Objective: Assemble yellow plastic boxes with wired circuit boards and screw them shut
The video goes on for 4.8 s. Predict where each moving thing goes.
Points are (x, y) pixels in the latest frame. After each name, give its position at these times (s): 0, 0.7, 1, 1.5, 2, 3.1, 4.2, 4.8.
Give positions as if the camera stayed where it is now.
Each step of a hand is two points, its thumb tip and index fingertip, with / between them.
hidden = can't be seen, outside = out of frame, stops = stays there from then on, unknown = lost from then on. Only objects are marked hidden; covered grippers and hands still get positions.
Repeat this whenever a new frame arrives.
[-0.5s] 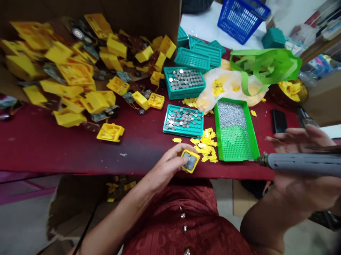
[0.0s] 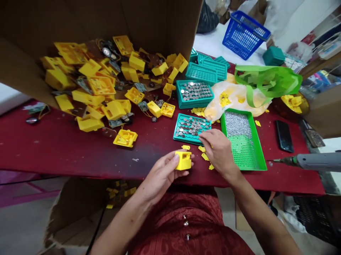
yellow plastic box: (183, 161) (177, 154) (177, 154) (180, 155) (181, 155) (168, 156) (179, 155) (184, 157)
left hand: (185, 155)/(189, 152) (180, 155)/(183, 148) (176, 151)/(180, 146) (181, 153)/(182, 147) (184, 155)/(187, 148) (170, 151)/(172, 147) (186, 161)/(183, 148) (189, 159)/(188, 148)
right hand: (203, 139)/(198, 139) (194, 133)/(193, 135) (187, 146)/(186, 149) (187, 152)/(184, 152) (184, 154)/(187, 156) (185, 135)/(182, 139) (181, 156)/(190, 154) (195, 153)/(194, 155)

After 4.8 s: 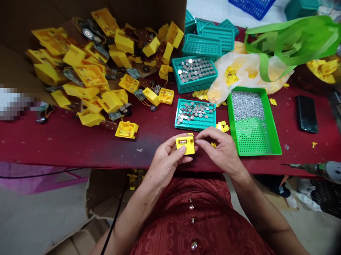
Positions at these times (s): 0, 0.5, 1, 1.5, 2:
yellow plastic box: (185, 145) (188, 147) (168, 145) (166, 143) (178, 141)
left hand: (190, 147)/(190, 135) (193, 148)/(191, 137) (174, 145)/(171, 134) (170, 144)/(168, 133) (181, 142)/(177, 131)
right hand: (197, 140)/(197, 142) (196, 142)/(196, 146) (192, 135)/(191, 137) (190, 140)/(184, 139) (193, 136)/(193, 135)

